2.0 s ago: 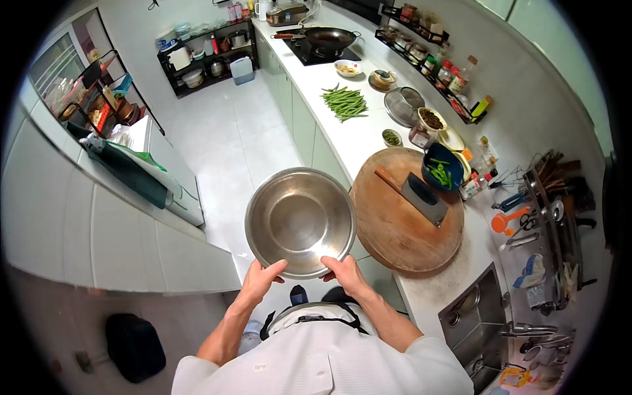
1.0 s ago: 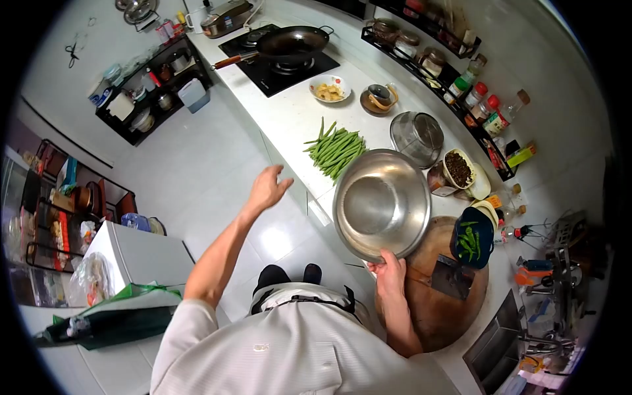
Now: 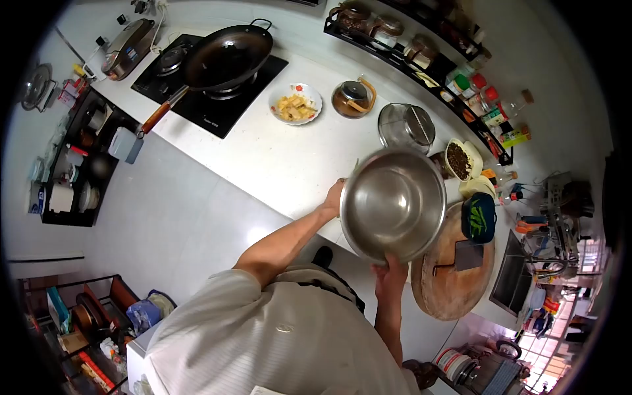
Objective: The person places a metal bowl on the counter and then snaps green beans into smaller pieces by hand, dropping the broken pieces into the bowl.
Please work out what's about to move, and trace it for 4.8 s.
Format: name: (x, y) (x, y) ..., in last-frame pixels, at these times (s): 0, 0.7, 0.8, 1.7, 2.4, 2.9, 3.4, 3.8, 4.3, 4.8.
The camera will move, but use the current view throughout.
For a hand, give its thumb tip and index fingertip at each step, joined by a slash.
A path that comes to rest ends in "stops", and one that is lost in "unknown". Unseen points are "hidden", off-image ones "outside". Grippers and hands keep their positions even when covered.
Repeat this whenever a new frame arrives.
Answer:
stainless steel bowl: (393, 205) (273, 178) (272, 175) (273, 167) stops
pile of green beans: (350, 189) (363, 196) stops
green bean: hidden (393, 217) (393, 217) (374, 221) (362, 213) (354, 223) (345, 233) (333, 206) (330, 195) (331, 190)
left hand: (356, 195)/(353, 185) (264, 228)/(268, 221) (264, 224)/(268, 216) (357, 216)/(357, 211) (352, 213)/(353, 205) (347, 223)/(350, 217) (346, 204)/(346, 203) (310, 173)/(315, 173) (303, 165)/(309, 165) (328, 191)/(334, 185)
right hand: (393, 252)/(390, 247) (296, 205)/(295, 211) (294, 202)/(293, 208) (374, 222)/(372, 218) (372, 209)/(373, 202) (359, 221)/(362, 220) (362, 213)/(359, 211) (376, 219)/(370, 218) (347, 215)/(344, 213) (333, 223)/(333, 220)

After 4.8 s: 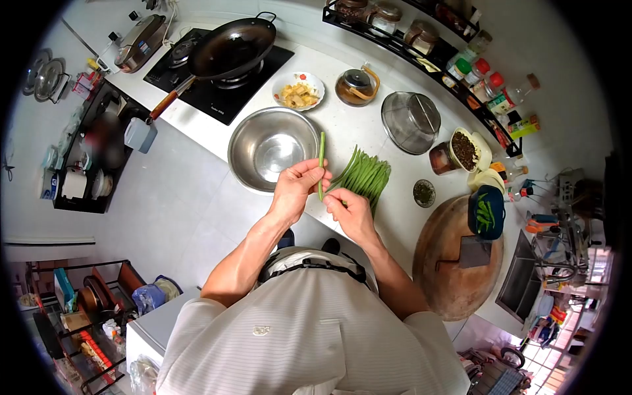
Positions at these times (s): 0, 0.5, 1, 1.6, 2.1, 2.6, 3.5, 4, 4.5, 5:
green bean: (321, 166) (316, 187) (296, 188) (270, 178) (266, 161) (271, 164) (288, 174) (303, 170) (306, 193) (310, 180)
left hand: (320, 167)/(326, 163) (313, 189)/(315, 187) (291, 192)/(292, 187) (261, 164)/(266, 164) (257, 156)/(259, 156) (261, 154)/(260, 154) (281, 163)/(284, 162) (297, 176)/(301, 172) (308, 183)/(310, 181) (300, 169)/(304, 170)
right hand: (326, 202)/(327, 200) (330, 192)/(327, 185) (307, 190)/(310, 190) (291, 159)/(285, 159) (274, 171)/(276, 168) (282, 180)/(285, 175) (298, 190)/(298, 189) (313, 170)/(308, 168) (315, 187)/(314, 185) (379, 217)/(380, 217)

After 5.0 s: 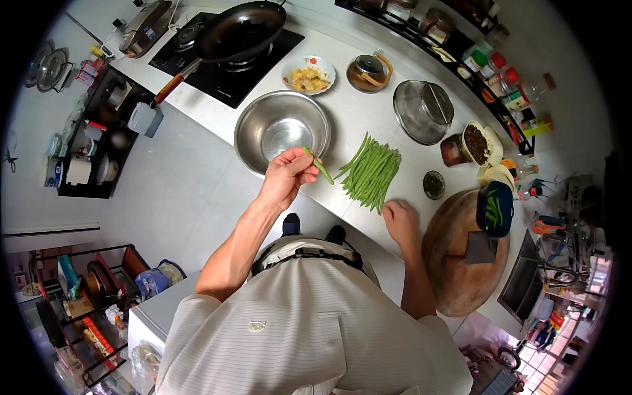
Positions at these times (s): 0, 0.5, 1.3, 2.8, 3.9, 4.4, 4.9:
green bean: (319, 166) (327, 182) (296, 179) (296, 128) stops
green bean: hidden hidden hidden hidden (378, 180) (351, 160) (345, 158)
left hand: (309, 155)/(313, 156) (316, 177)/(318, 177) (291, 183)/(290, 179) (315, 202)/(315, 194) (369, 182)/(368, 182) (344, 146)/(349, 143) (335, 142)/(340, 141)
right hand: (388, 207)/(389, 207) (358, 186)/(356, 175) (304, 182)/(302, 176) (393, 187)/(395, 185) (379, 202)/(378, 202) (366, 202)/(363, 203) (370, 193)/(368, 193)

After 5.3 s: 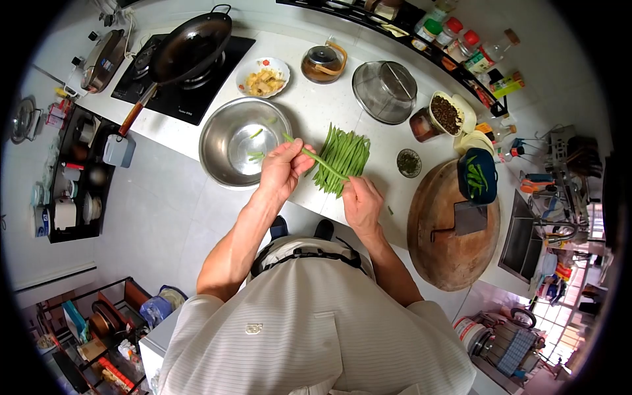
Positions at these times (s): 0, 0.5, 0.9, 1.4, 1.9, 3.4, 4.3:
green bean: (318, 160) (313, 163) (341, 172) (345, 183) (340, 209) (322, 161) (331, 176)
left hand: (297, 141)/(303, 143) (297, 159)/(302, 152) (283, 154)/(264, 121) (338, 188)/(341, 179) (335, 181)/(337, 181) (289, 135)/(296, 131) (324, 145)/(328, 142)
right hand: (349, 184)/(349, 179) (353, 184)/(351, 182) (370, 183)/(372, 182) (354, 190)/(358, 190) (346, 181)/(346, 180) (358, 192)/(353, 190) (347, 202)/(349, 200)

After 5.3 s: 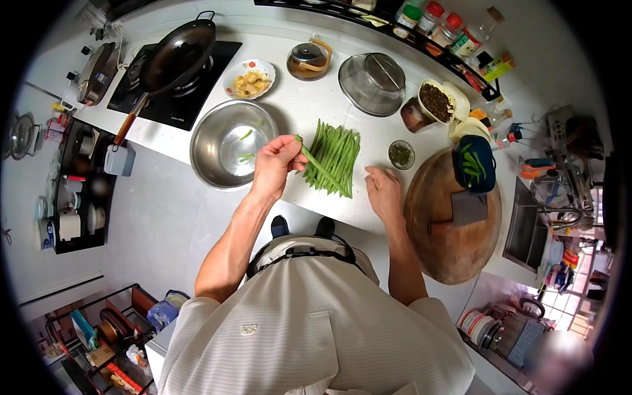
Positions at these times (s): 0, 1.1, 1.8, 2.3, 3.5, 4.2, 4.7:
green bean: (322, 168) (299, 161) (319, 166) (318, 161) (296, 164) (230, 139) (230, 139)
left hand: (297, 141)/(300, 141) (268, 159)/(273, 154) (293, 178)/(294, 175) (291, 171)/(291, 167) (277, 163)/(284, 163) (206, 166)/(209, 163) (294, 197)/(292, 197)
right hand: (370, 175)/(369, 172) (367, 148)/(360, 148) (317, 171)/(318, 176) (373, 192)/(377, 196) (310, 163)/(304, 161) (294, 142)/(284, 145) (363, 196)/(360, 191)

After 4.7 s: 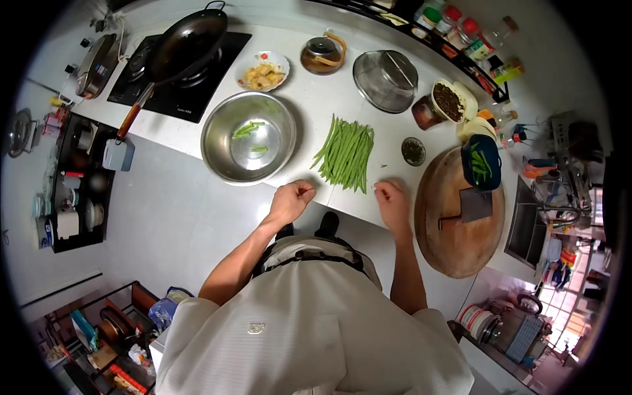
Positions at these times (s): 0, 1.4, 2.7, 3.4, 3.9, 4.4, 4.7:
green bean: hidden (304, 133) (307, 152) (331, 150) (337, 153) (335, 158) (331, 160)
left hand: (312, 192)/(309, 192) (322, 147)/(329, 151) (327, 161)/(333, 157) (337, 165)/(345, 157) (354, 176)/(356, 171) (343, 166)/(343, 165) (339, 165)/(340, 164)
right hand: (380, 191)/(377, 187) (338, 163)/(324, 171) (351, 172)/(347, 172) (371, 178)/(370, 174) (363, 178)/(358, 169) (355, 181)/(354, 175) (351, 177)/(351, 172)

